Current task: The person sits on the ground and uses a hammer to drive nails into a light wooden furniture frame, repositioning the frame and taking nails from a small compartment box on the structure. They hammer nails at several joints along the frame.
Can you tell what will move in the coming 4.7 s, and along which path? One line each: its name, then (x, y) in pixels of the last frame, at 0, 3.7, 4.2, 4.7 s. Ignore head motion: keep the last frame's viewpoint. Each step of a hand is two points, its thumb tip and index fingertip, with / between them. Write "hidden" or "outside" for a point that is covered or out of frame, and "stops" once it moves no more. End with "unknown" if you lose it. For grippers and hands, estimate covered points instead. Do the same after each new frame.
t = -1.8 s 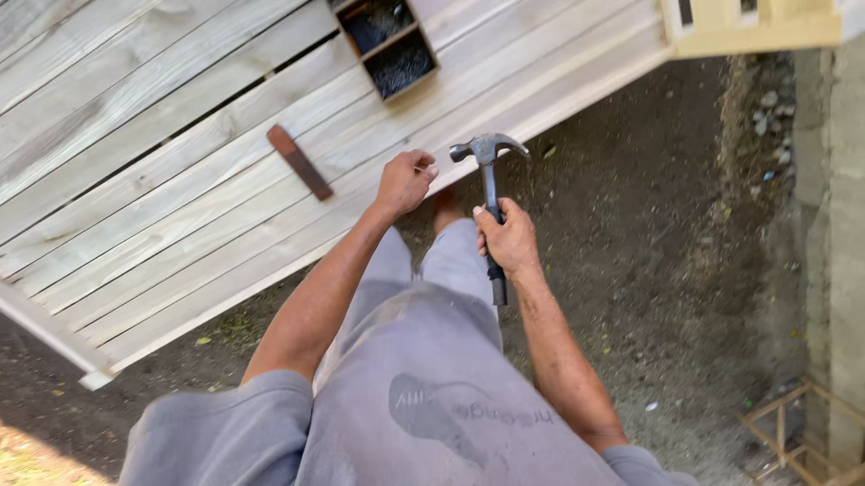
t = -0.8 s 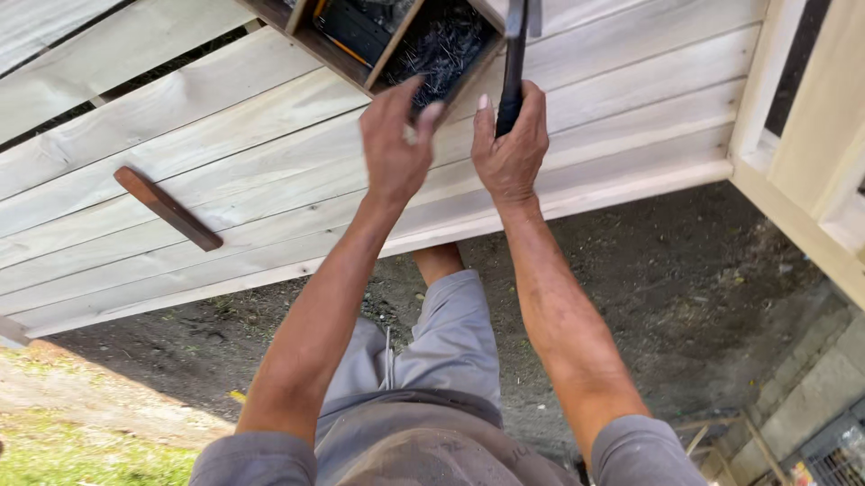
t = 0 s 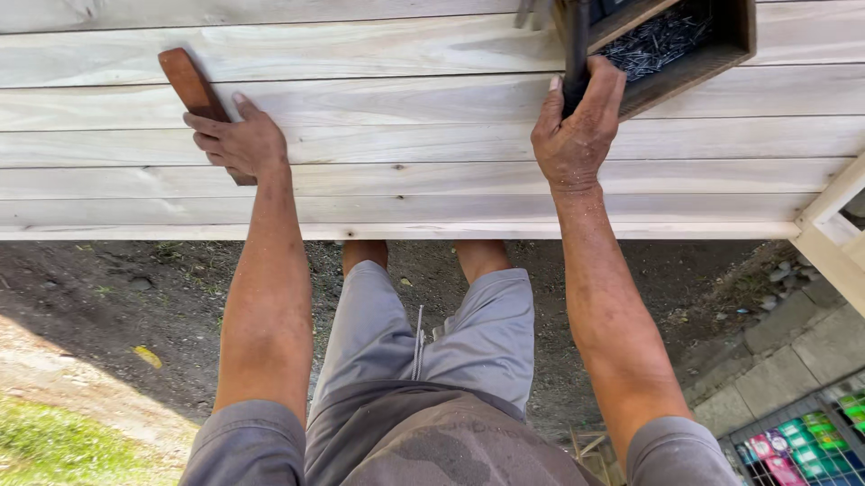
claw hammer: (576, 54) (610, 188) (606, 190) (591, 221)
reddish-brown wooden block: (208, 116) (641, 137) stops
left hand: (239, 96)/(179, 116) (725, 124)/(755, 113) unknown
right hand: (558, 80)/(584, 62) (612, 183)/(605, 182) (615, 182)/(610, 182) (593, 214)/(587, 217)

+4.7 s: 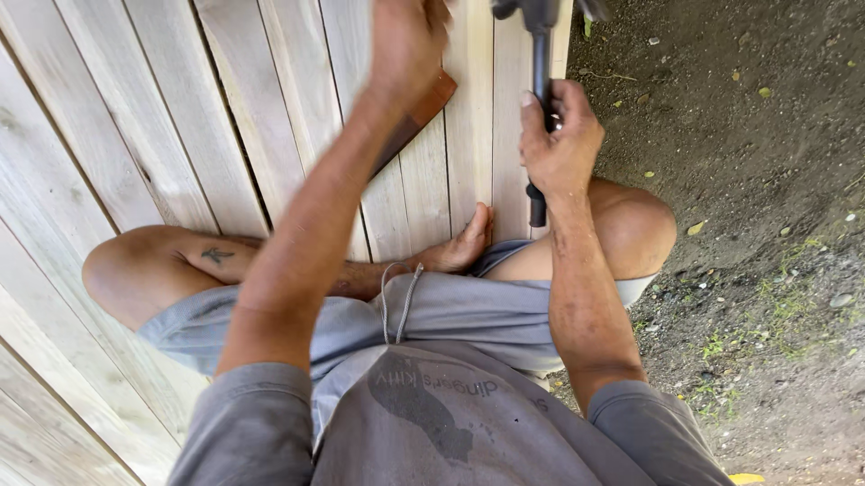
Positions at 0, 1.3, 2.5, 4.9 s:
claw hammer: (541, 92) (583, 129) (569, 137) (479, 80)
left hand: (448, 10)/(462, 2) (480, 67)/(481, 58) (504, 85)/(510, 66) unknown
right hand: (528, 95)/(537, 94) (564, 145)/(579, 143) (563, 152)/(570, 150) (477, 83)/(487, 100)

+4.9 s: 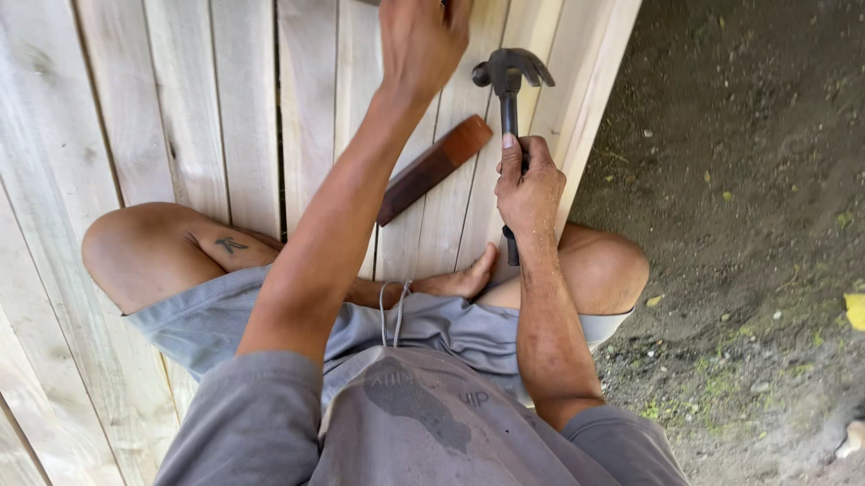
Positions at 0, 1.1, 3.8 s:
claw hammer: (510, 138) (541, 182) (514, 133)
right hand: (508, 140)/(511, 156) (537, 188)/(541, 195) (509, 139)/(509, 157)

